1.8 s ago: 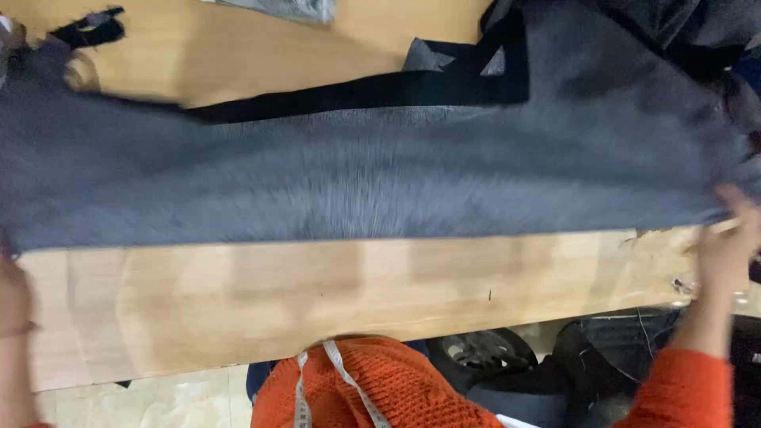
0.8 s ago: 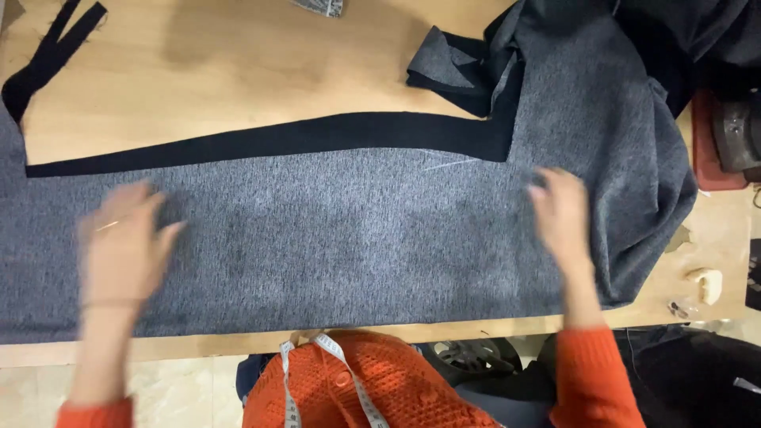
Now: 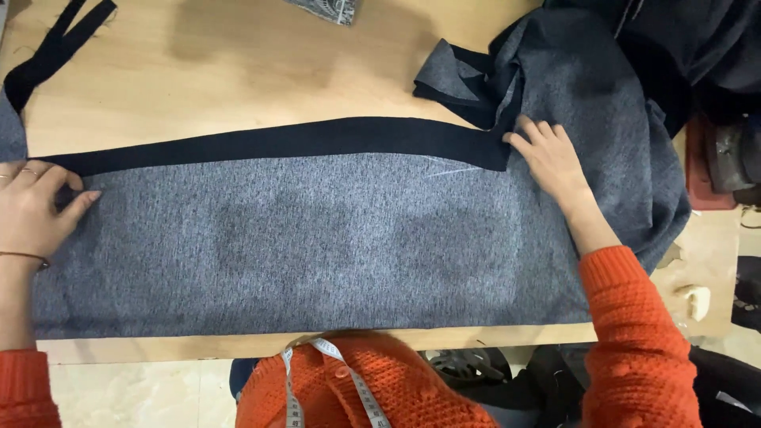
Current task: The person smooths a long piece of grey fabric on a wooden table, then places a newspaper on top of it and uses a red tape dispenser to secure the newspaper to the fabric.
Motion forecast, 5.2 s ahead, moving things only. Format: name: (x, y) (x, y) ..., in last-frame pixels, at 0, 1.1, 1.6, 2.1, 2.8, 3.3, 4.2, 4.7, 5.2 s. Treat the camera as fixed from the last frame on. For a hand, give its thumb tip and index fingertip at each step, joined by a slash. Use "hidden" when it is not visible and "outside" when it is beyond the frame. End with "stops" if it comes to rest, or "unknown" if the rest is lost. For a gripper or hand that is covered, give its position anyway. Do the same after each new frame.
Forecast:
long grey fabric: (363, 238) (366, 233) (354, 224) (340, 231) (327, 220) (367, 227) (373, 238) (368, 232) (372, 227)
left hand: (100, 190)/(74, 189) (47, 208)/(36, 210) (59, 189)/(39, 194) (11, 183)/outside (18, 225)/outside (110, 233)/(55, 201) (126, 189)/(106, 185) (111, 169)/(98, 166) (116, 162)/(88, 157)
right hand: (537, 143)/(511, 136) (588, 119)/(576, 114) (527, 92)/(523, 94) (460, 195)/(465, 173) (477, 187)/(488, 166) (554, 210)/(574, 198) (446, 156)/(454, 145) (451, 142)/(457, 141) (452, 140)/(460, 134)

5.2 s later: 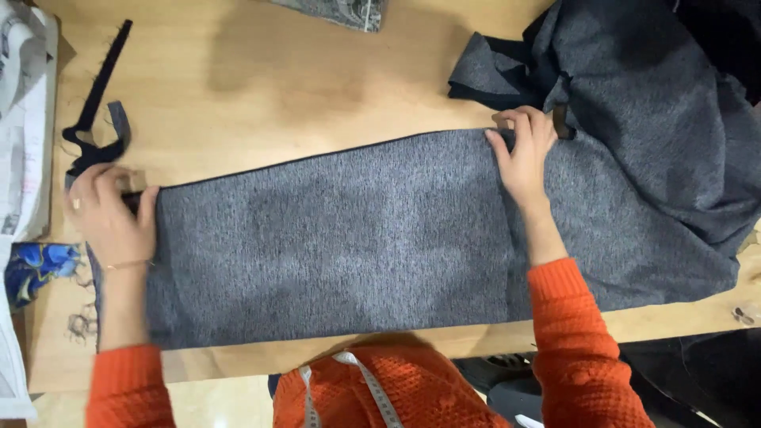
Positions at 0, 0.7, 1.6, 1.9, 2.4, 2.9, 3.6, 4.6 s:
long grey fabric: (410, 232) (417, 227) (389, 232) (384, 234) (370, 227) (380, 228) (380, 235) (386, 228)
left hand: (166, 194)/(142, 192) (153, 219)/(108, 196) (380, 254)/(368, 217) (474, 283)/(467, 241) (595, 205)/(608, 174) (600, 219)/(614, 180) (587, 241)/(593, 196) (522, 250)/(526, 207)
right hand: (489, 136)/(498, 129) (591, 231)/(614, 215) (571, 150)/(574, 127) (680, 265)/(702, 255) outside (741, 275)/outside (633, 153)/(647, 133) (626, 227)/(643, 208)

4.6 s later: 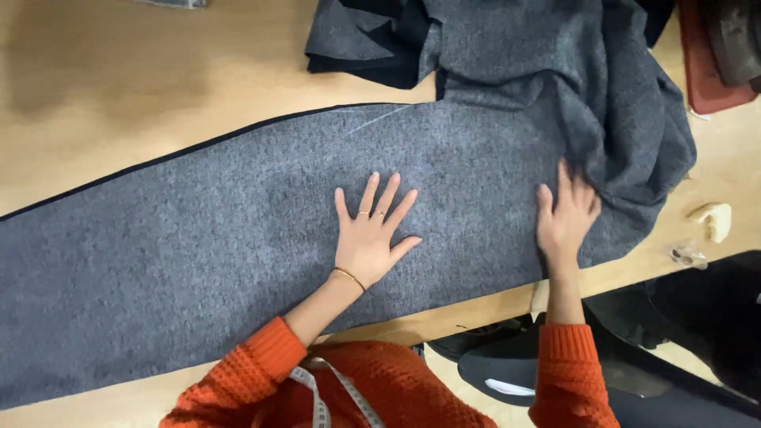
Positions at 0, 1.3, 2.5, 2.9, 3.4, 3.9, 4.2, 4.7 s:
long grey fabric: (297, 226) (303, 241) (265, 266) (234, 270) stops
left hand: (424, 233)/(419, 186) (310, 267)/(281, 229) (21, 348)/outside outside outside outside outside outside
right hand: (537, 188)/(553, 164) (463, 120)/(463, 92) (479, 240)/(497, 206) (522, 228)/(545, 199) (374, 235)/(383, 198) (335, 228)/(347, 195) (241, 273)/(242, 234) (165, 318)/(162, 273)

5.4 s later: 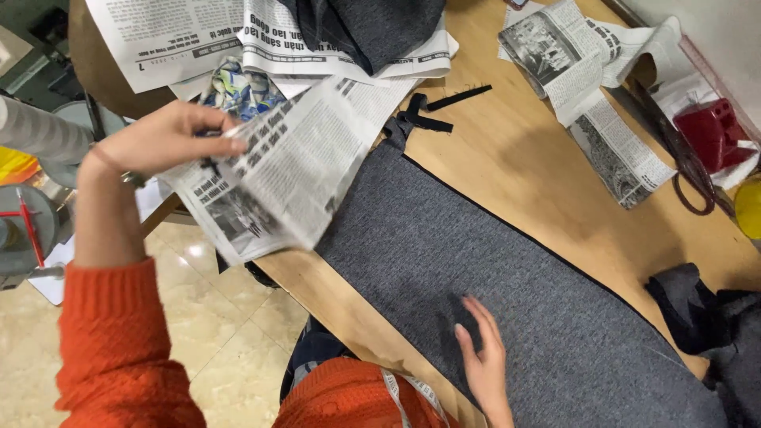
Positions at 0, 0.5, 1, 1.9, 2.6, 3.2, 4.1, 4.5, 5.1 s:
curved newspaper strip with group photo: (291, 166) (366, 361) (472, 282) (481, 300) (544, 178) (566, 206) stops
long straight newspaper strip with bold headline: (321, 57) (321, 57) (321, 57) (321, 57) (297, 47) (333, 124) (453, 288) (526, 351) (599, 353)
left hand: (243, 145)/(246, 155) (308, 324)/(284, 295) (421, 223)/(403, 224) (383, 219)/(369, 209) (415, 63)/(396, 19) (327, 163)/(331, 153) (392, 228)/(357, 191) (525, 405)/(560, 402) (469, 266)/(472, 277)
right hand: (459, 325)/(465, 301) (476, 261)/(403, 247) (622, 359)/(623, 338) (641, 394)/(640, 394) (653, 264)/(639, 278) (517, 322)/(522, 299) (550, 394)/(592, 389) (471, 393)/(501, 360) outside

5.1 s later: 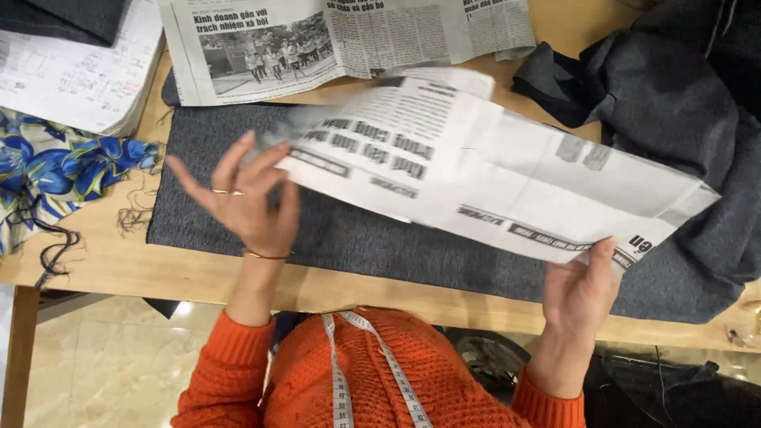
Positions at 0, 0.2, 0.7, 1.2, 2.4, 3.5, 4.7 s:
long straight newspaper strip with bold headline: (464, 166) (454, 170) (451, 193) (468, 201) (397, 229) (405, 228) (392, 231)
left hand: (290, 161)/(294, 169) (260, 162)/(276, 173) (357, 233)/(355, 223) (328, 186)/(363, 167) (194, 215)/(167, 202) (191, 221)/(170, 206) (209, 214)/(190, 198)
right hand: (615, 241)/(621, 204) (599, 230)/(602, 219) (564, 229)/(554, 221) (658, 277)/(660, 230) (588, 276)/(583, 286) (593, 274)/(594, 276) (597, 278)/(596, 270)

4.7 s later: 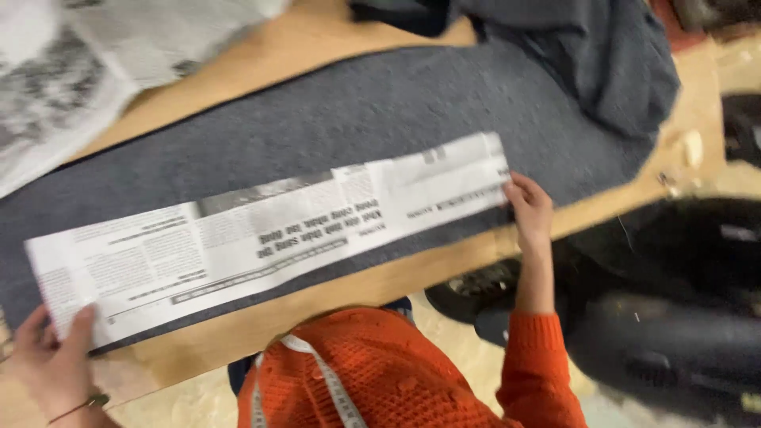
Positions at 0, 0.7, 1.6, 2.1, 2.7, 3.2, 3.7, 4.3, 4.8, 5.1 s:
long straight newspaper strip with bold headline: (291, 232) (245, 140) (180, 124) (151, 62) (155, 44) (143, 36) stops
short folded newspaper piece: hidden hidden outside outside outside outside outside outside outside (288, 181)
left hand: (78, 309)/(45, 303) outside outside outside outside outside outside outside outside (243, 317)/(198, 275)
right hand: (510, 184)/(510, 175) (467, 64)/(472, 72) (428, 6)/(429, 10) outside outside outside outside outside outside (413, 127)/(395, 110)

